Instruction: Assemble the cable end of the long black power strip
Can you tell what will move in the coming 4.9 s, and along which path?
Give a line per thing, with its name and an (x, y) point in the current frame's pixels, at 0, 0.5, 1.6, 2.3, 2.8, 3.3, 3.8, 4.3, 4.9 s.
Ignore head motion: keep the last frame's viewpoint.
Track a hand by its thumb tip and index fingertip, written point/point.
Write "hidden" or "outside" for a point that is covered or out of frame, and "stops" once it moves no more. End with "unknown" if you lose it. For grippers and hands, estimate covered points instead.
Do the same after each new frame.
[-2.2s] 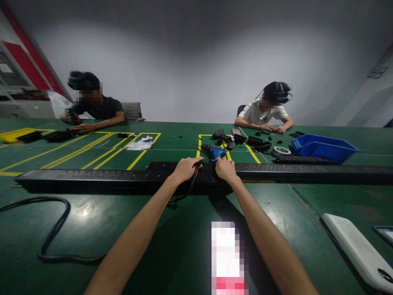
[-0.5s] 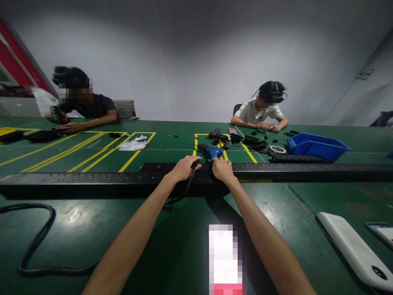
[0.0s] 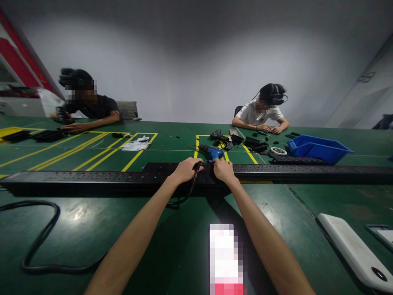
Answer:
left hand: (203, 168)/(204, 162) (203, 166)/(203, 161) (196, 158)/(197, 159) (196, 162)/(195, 164) (196, 160)/(195, 164) (196, 160)/(194, 164) (196, 166)/(198, 166) stops
right hand: (215, 163)/(214, 161) (215, 163)/(214, 161) (202, 160)/(202, 163) (201, 160)/(201, 164) (204, 163)/(202, 164) (203, 159)/(200, 163) (202, 166)/(197, 161) (195, 161)/(198, 165) (196, 161)/(197, 164)

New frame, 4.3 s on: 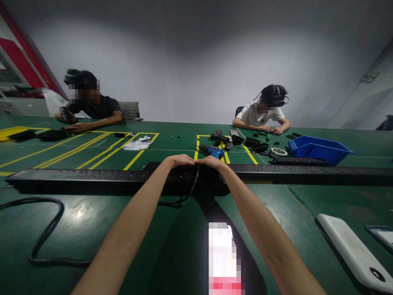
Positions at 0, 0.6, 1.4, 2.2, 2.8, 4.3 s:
left hand: (195, 164)/(199, 165) (196, 164)/(199, 163) (195, 156)/(194, 163) (195, 160)/(195, 164) (189, 158)/(196, 155) (191, 169)/(199, 162)
right hand: (196, 161)/(198, 164) (197, 160)/(198, 164) (203, 159)/(203, 163) (203, 161)/(203, 163) (219, 149)/(214, 151) (200, 160)/(201, 165)

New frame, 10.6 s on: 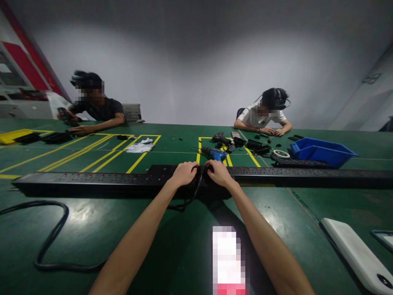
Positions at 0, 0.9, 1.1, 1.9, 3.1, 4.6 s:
black power cable: (55, 267) (57, 266) (58, 263) (62, 265) (63, 265) (58, 263)
right hand: (209, 169)/(206, 165) (201, 172)/(202, 167) (201, 171)/(202, 167) (203, 169)/(201, 166) (202, 166)/(200, 166) (201, 171)/(200, 165)

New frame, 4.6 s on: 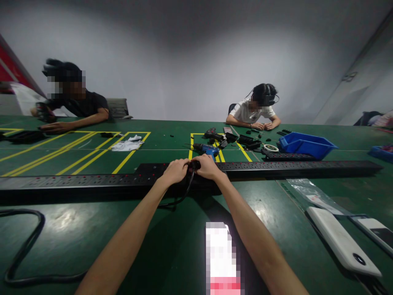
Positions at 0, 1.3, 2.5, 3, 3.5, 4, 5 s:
black power cable: (32, 279) (27, 286) (37, 271) (36, 275) stops
right hand: (193, 168)/(192, 162) (189, 164)/(194, 160) (216, 173)/(211, 173) (222, 173)/(214, 173) (229, 171)/(218, 167) unknown

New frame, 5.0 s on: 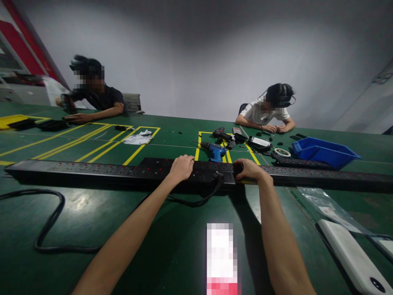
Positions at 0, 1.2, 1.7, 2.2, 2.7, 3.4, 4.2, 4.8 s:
black power cable: (56, 249) (51, 252) (48, 259) (47, 259) (48, 258) (48, 258) (52, 254) (51, 255)
left hand: (194, 160)/(195, 159) (202, 168)/(212, 165) (202, 166)/(207, 159) (202, 164)/(203, 158) (201, 165)/(204, 156) (202, 166)/(205, 159) (202, 166)/(204, 159) (198, 156)/(200, 155)
right hand: (239, 177)/(234, 164) (223, 180)/(211, 164) (216, 160)/(213, 154) (222, 158)/(217, 157) (223, 161)/(216, 159) (223, 162)/(215, 160) (222, 161)/(215, 159) (214, 158)/(213, 161)

